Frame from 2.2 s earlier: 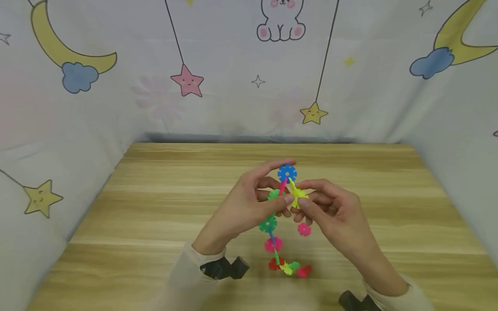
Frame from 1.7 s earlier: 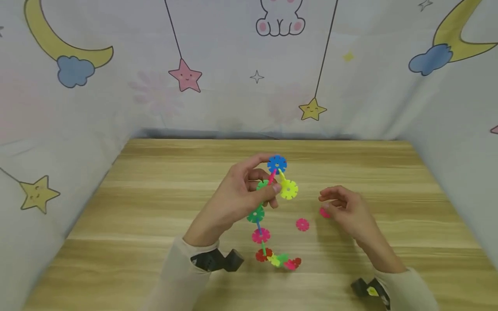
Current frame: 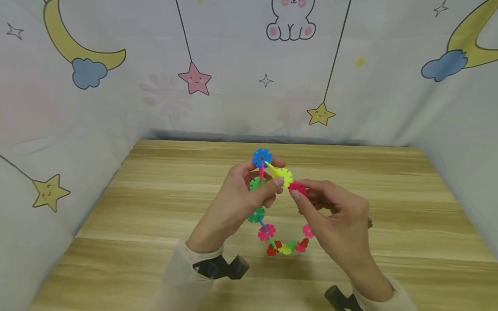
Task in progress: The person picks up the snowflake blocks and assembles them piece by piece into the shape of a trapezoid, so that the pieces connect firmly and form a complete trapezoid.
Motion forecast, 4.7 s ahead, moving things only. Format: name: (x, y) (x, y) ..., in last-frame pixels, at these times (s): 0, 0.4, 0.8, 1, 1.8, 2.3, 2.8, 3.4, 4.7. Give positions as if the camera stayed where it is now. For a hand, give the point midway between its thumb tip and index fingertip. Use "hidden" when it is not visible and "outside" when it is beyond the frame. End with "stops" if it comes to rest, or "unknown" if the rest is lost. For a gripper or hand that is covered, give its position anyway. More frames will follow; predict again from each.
multicolored snowflake block chain: (258, 213) (253, 219) (252, 214) (252, 214) (260, 219) (268, 223) (252, 213) (255, 218) (259, 216)
pink snowflake block: (298, 189) (295, 192) (292, 192) (291, 193) (289, 193) (295, 191) (284, 189) (292, 194) (292, 187)
pink snowflake block: (357, 201) (357, 201) (357, 201) (357, 201) (357, 201) (357, 201) (357, 201) (356, 201) (310, 196)
left hand: (279, 173) (279, 178) (276, 163) (273, 162) (274, 157) (278, 160) (265, 151) (273, 156) (270, 152)
right hand: (288, 191) (284, 194) (283, 196) (283, 197) (286, 196) (290, 195) (355, 180) (341, 194) (296, 194)

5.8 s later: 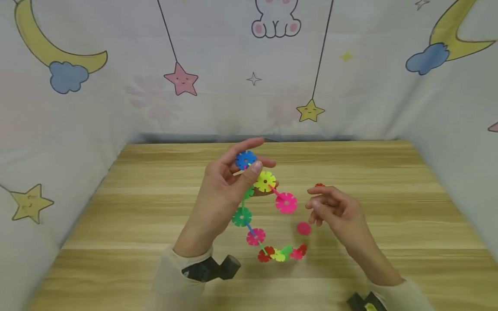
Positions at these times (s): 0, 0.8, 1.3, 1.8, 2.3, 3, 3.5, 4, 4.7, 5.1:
multicolored snowflake block chain: (242, 216) (230, 213) (230, 212) (230, 211) (240, 215) (238, 214) (236, 219) (241, 219) (246, 216) (252, 229)
pink snowflake block: (275, 192) (262, 188) (263, 187) (261, 184) (270, 184) (269, 183) (272, 186) (272, 188) (273, 188) (276, 196)
pink snowflake block: (286, 203) (273, 200) (273, 200) (271, 196) (284, 195) (283, 192) (285, 193) (283, 197) (286, 201) (297, 200)
pink snowflake block: (304, 228) (306, 228) (306, 210) (294, 203) (298, 201) (297, 201) (300, 201) (298, 204) (296, 211) (307, 204)
left hand: (259, 153) (248, 150) (248, 149) (243, 147) (249, 147) (248, 147) (252, 150) (253, 150) (255, 150) (255, 156)
right hand: (305, 198) (292, 223) (294, 213) (288, 204) (288, 205) (290, 206) (294, 206) (290, 209) (293, 194) (306, 190)

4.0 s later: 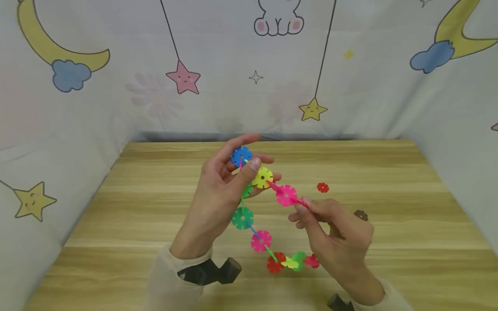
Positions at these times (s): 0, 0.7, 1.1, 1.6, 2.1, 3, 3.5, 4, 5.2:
multicolored snowflake block chain: (243, 218) (248, 215) (254, 228) (280, 280) (279, 270) (270, 267) (269, 257) (269, 252) (268, 246)
pink snowflake block: (286, 195) (284, 198) (294, 197) (292, 224) (290, 219) (283, 216) (280, 216) (278, 215) (276, 209)
pink snowflake block: (301, 203) (297, 209) (309, 203) (303, 221) (304, 213) (297, 215) (296, 217) (294, 215) (292, 209)
red snowflake block: (323, 187) (323, 187) (323, 187) (323, 187) (323, 187) (321, 190) (316, 184) (312, 181) (312, 198)
left hand: (256, 148) (257, 149) (258, 154) (291, 213) (296, 202) (291, 201) (292, 205) (290, 205) (287, 200)
right hand: (292, 208) (296, 193) (309, 189) (299, 202) (309, 188) (314, 185) (308, 183) (305, 179) (305, 193)

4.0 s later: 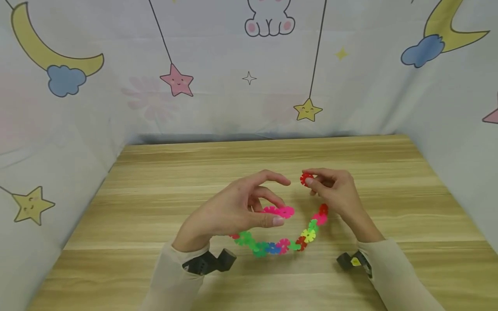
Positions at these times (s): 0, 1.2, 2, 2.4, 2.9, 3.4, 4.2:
multicolored snowflake block chain: (261, 249) (261, 243) (260, 248) (258, 249) (252, 256) (253, 268) (253, 262)
pink snowflake block: (271, 212) (269, 206) (268, 206) (266, 204) (266, 219) (265, 228) (263, 224)
pink snowflake block: (286, 212) (283, 206) (282, 207) (279, 204) (280, 212) (280, 220) (277, 218)
red snowflake block: (307, 179) (304, 194) (295, 201) (292, 199) (289, 206) (291, 214) (289, 210)
left hand: (282, 202) (279, 197) (278, 194) (279, 190) (285, 189) (288, 194) (284, 191)
right hand: (300, 177) (298, 190) (288, 198) (284, 196) (287, 196) (339, 184) (345, 202)

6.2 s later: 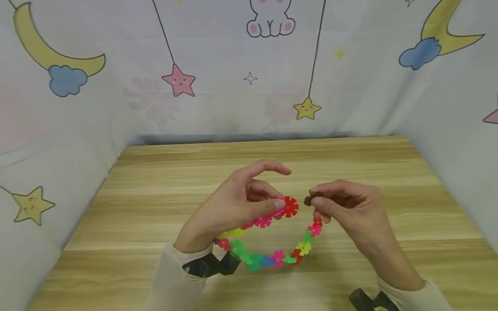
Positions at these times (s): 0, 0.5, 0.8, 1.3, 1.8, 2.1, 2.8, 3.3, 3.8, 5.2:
multicolored snowflake block chain: (254, 262) (257, 264) (258, 265) (265, 266) (270, 270) (271, 271) (270, 270) (270, 270) (269, 267) (269, 256)
pink snowflake block: (263, 220) (265, 221) (264, 221) (267, 223) (272, 228) (275, 229) (271, 225) (270, 224) (267, 222) (269, 214)
red snowflake block: (289, 206) (290, 208) (290, 207) (292, 212) (295, 216) (297, 217) (294, 211) (293, 212) (291, 209) (290, 200)
brown snowflake block: (310, 200) (306, 201) (305, 203) (306, 207) (311, 211) (313, 207) (310, 201) (309, 202) (307, 198) (309, 189)
left hand: (282, 188) (284, 188) (286, 186) (289, 184) (292, 193) (292, 195) (288, 191) (289, 192) (285, 190) (292, 182)
right hand: (307, 199) (300, 203) (297, 202) (303, 205) (306, 209) (302, 208) (299, 203) (299, 204) (299, 198) (323, 193)

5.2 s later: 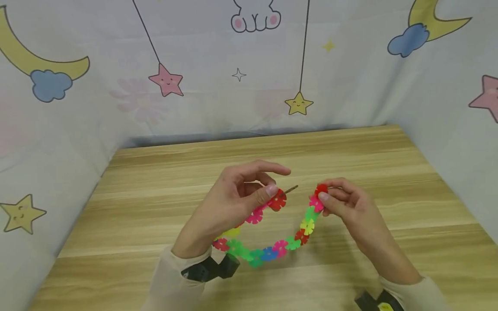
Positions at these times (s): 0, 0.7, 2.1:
multicolored snowflake block chain: (257, 257) (253, 238) (265, 241)
red snowflake block: (276, 200) (278, 198) (274, 188)
brown snowflake block: (291, 189) (293, 196) (281, 179)
left hand: (278, 182) (279, 199) (271, 178)
right hand: (313, 190) (305, 181) (307, 176)

